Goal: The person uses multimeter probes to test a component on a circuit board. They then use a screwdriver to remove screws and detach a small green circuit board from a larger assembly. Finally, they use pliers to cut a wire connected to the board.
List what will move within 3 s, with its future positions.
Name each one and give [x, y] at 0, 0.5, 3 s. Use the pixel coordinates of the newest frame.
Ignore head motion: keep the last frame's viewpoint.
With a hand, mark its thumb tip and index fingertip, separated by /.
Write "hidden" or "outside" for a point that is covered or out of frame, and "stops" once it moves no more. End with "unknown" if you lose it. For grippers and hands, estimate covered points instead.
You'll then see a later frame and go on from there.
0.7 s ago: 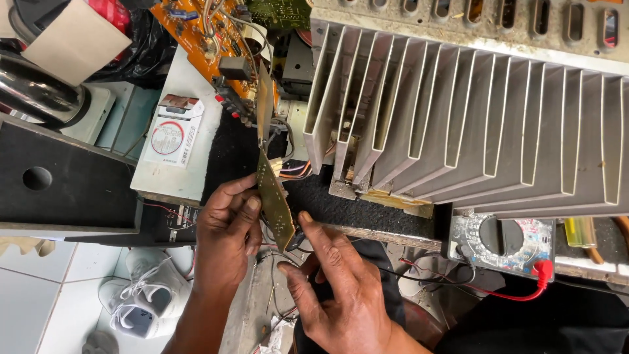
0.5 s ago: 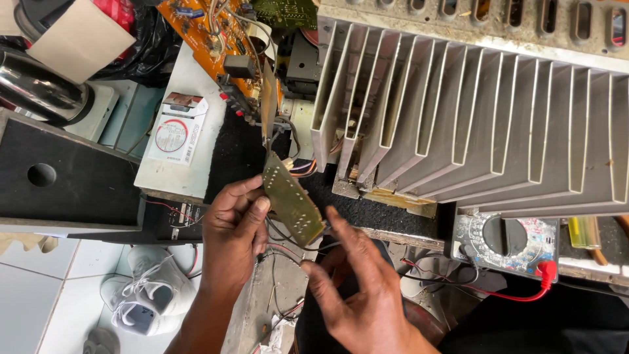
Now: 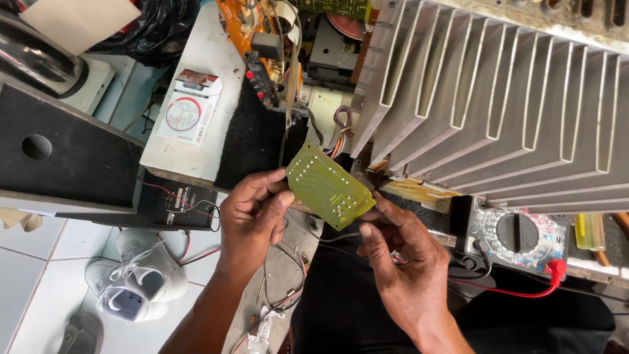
small green circuit board: [329, 186] [329, 188] [277, 175]
left hand: [286, 197]/[285, 174] [287, 196]/[283, 172] [377, 325]/[380, 322]
right hand: [364, 230]/[374, 198] [355, 241]/[371, 200] outside

